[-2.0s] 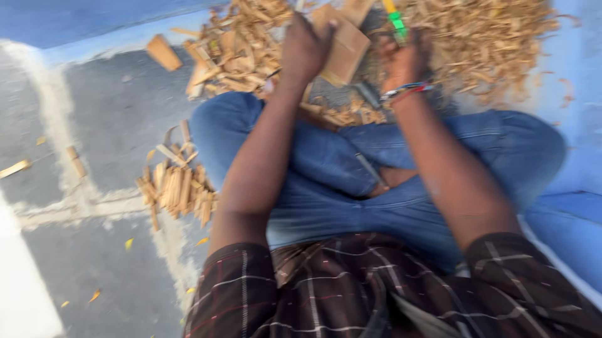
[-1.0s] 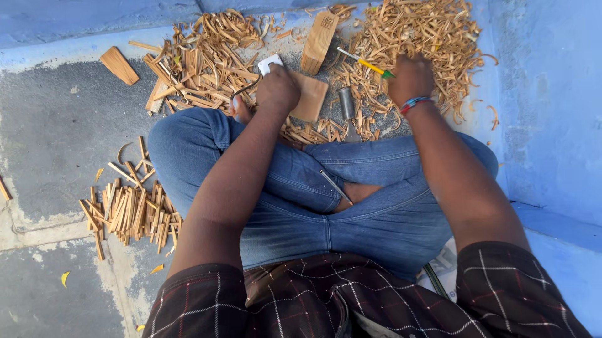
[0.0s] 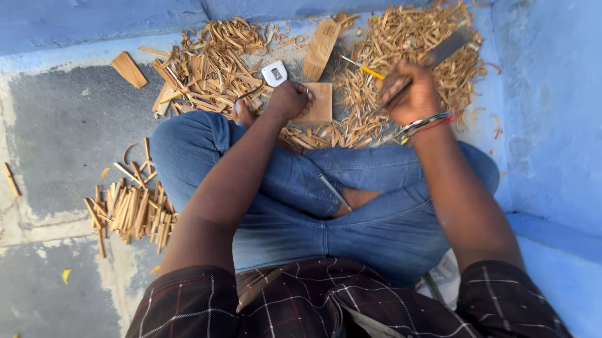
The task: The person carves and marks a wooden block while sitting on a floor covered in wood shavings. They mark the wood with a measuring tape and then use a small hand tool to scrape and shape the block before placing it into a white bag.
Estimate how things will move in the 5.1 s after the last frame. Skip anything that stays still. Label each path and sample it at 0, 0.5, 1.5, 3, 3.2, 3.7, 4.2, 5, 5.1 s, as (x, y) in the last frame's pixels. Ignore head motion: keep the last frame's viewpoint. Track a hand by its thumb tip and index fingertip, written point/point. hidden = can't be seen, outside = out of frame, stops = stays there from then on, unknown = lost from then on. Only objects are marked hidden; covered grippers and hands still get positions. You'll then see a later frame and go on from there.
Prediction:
yellow and green screwdriver: (373, 72) (373, 72) (373, 72) (373, 72) (373, 72) (373, 72) (373, 72) (383, 56) (394, 39)
dark metal chisel: (428, 64) (356, 61) (344, 86) (335, 97) (357, 75) (403, 66) (395, 71) (380, 79) (380, 79)
small silver screw: (308, 91) (317, 89) (316, 96) (319, 90) (320, 90) (314, 83) stops
left hand: (308, 92)/(311, 97) (314, 91)/(319, 88) (316, 90)/(314, 91) (322, 94)/(314, 93) (323, 100)/(316, 94) (313, 101)/(318, 85) (310, 107)/(317, 70) (313, 100)/(305, 55) (313, 95)/(303, 55)
right hand: (409, 51)/(397, 55) (352, 100)/(347, 79) (361, 97)/(367, 90) (358, 106)/(362, 97) (369, 84)/(375, 82) (408, 86)/(416, 77) (389, 91)/(396, 71) (379, 75)/(383, 68) (385, 63)/(388, 56)

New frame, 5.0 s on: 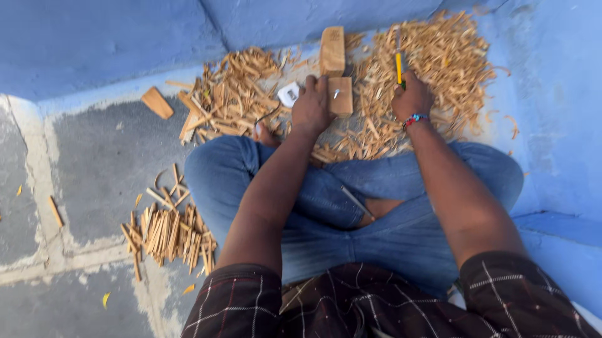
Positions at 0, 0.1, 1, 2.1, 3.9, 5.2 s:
square wooden block: (336, 96) (336, 96) (336, 96) (336, 96) (345, 86) (342, 99)
yellow and green screwdriver: (399, 68) (408, 51) (376, 53) (361, 59) hidden (391, 121)
small silver screw: (336, 94) (336, 94) hidden (343, 87) hidden (348, 104)
left hand: (335, 117)/(323, 76) (333, 112)/(321, 76) (343, 77)/(359, 70) (346, 83)/(345, 81) (352, 83)/(354, 77) (343, 112)/(323, 85)
right hand: (396, 86)/(400, 79) (402, 75)/(403, 67) (379, 33)/outside (366, 49)/(354, 12) unknown

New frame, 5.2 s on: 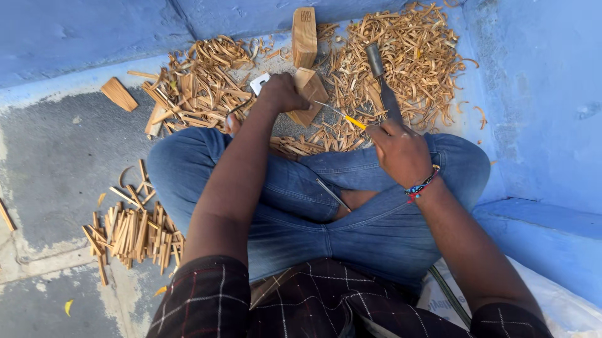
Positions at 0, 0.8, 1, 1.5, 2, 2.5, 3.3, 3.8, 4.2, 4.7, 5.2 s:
square wooden block: (308, 97) (307, 78) (310, 70) (308, 79) (308, 81) (307, 75) (315, 64) stops
yellow and green screwdriver: (355, 122) (350, 124) (356, 115) (343, 127) (344, 127) (340, 124) (343, 124) (340, 125) (336, 123) stops
small silver screw: (314, 101) (316, 93) (319, 78) (313, 95) (315, 94) (314, 90) (320, 88) (320, 90) (318, 89) (318, 85) (315, 84)
left hand: (310, 110)/(289, 82) (310, 94)/(297, 62) (311, 81)/(296, 59) (306, 90)/(290, 69) (308, 88)/(295, 72) (308, 87)/(289, 75) (306, 86)/(310, 97) (319, 89)/(324, 92) (318, 87)/(325, 92) (319, 83)/(324, 88) (317, 82)/(322, 87)
right hand: (374, 140)/(368, 130) (362, 139)/(363, 128) (368, 136)/(371, 123) (355, 145)/(356, 134) (354, 145)/(357, 134) (350, 145)/(352, 133) (352, 146)/(352, 134) (347, 147)/(348, 137) (343, 149)/(342, 140) (343, 149)/(344, 140) (338, 149)/(342, 135)

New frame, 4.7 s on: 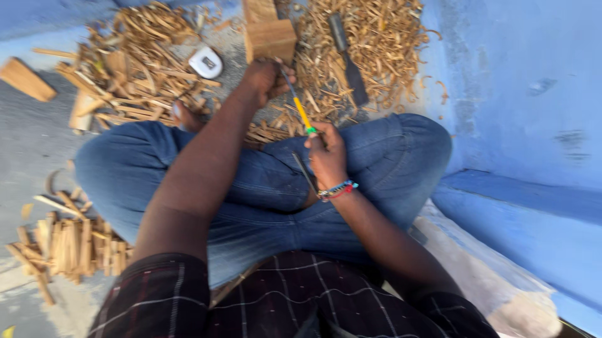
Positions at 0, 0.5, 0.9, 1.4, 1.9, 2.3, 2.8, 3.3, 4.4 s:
square wooden block: (270, 42) (270, 42) (270, 42) (270, 42) (270, 42) (270, 42) (275, 42) (275, 48) (263, 64)
yellow and green screwdriver: (302, 112) (297, 111) (297, 110) (298, 111) (297, 109) (295, 109) (296, 110) (297, 113) (287, 130)
small silver screw: (278, 64) (275, 63) (275, 62) (277, 66) (280, 61) (276, 62) (278, 62) (279, 69) (263, 89)
left hand: (280, 62)/(286, 67) (278, 61)/(283, 66) (277, 61)/(282, 68) (279, 64)/(283, 66) (280, 62)/(287, 66) (277, 61)/(282, 67) (278, 58)/(274, 61) (266, 56)/(260, 24) (253, 72)/(250, 44)
right hand: (310, 136)/(310, 127) (303, 139)/(306, 124) (304, 137)/(307, 123) (309, 131)/(308, 123) (298, 137)/(302, 131) (300, 132)/(300, 122) (304, 128)/(296, 123) (298, 134)/(297, 128) (300, 152)/(296, 138)

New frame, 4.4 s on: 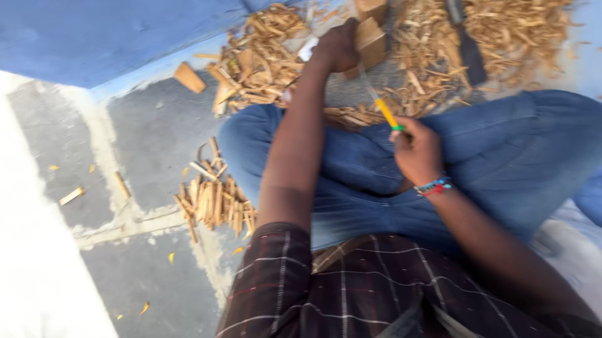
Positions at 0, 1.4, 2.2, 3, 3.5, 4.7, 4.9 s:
square wooden block: (367, 45) (373, 46) (385, 37) (383, 45) (384, 53) (373, 66) (373, 66)
yellow and green screwdriver: (386, 112) (393, 110) (399, 106) (404, 95) (417, 85) (379, 27) (378, 32)
small silver screw: (362, 72) (369, 72) (381, 64) (385, 67) (384, 71) (368, 51) (367, 56)
left hand: (353, 55)/(353, 27) (361, 65)/(387, 38) (377, 55)/(387, 21) (370, 52)/(362, 68) (371, 68)/(382, 32) (362, 49)/(367, 44) (362, 55)/(369, 49)
right hand: (397, 134)/(395, 120) (400, 129)/(400, 117) (404, 127)/(401, 116) (410, 120)/(408, 108) (421, 118)/(426, 91) (413, 6)/(408, 10) (401, 4)/(398, 5)

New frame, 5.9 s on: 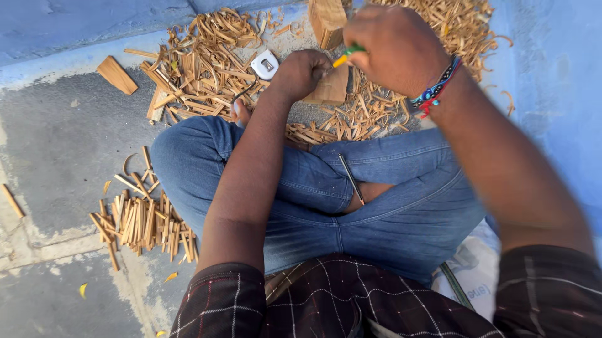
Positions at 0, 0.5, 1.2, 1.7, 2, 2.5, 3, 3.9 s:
square wooden block: (327, 83) (327, 82) (333, 94) (338, 106) (337, 104) (337, 104) (339, 106) (336, 116)
yellow and green screwdriver: (341, 60) (329, 62) (345, 92) (356, 94) (347, 96) (343, 100) (340, 103) (327, 103)
small silver screw: (325, 74) (325, 73) (324, 91) (326, 106) (325, 104) (321, 103) (317, 107) (316, 107)
left hand: (325, 71)/(329, 65) (322, 75)/(328, 72) (333, 100)/(333, 66) (332, 111)/(340, 77) (331, 106)/(342, 79) (329, 104)/(344, 75) (326, 102)/(341, 76) (329, 110)/(343, 81)
right hand: (350, 58)/(354, 43) (342, 61)/(344, 46) (368, 105)/(369, 98) (373, 95)/(388, 89) (380, 97)/(384, 92) (375, 112)/(375, 106) (365, 114)/(368, 104) (329, 109)/(314, 102)

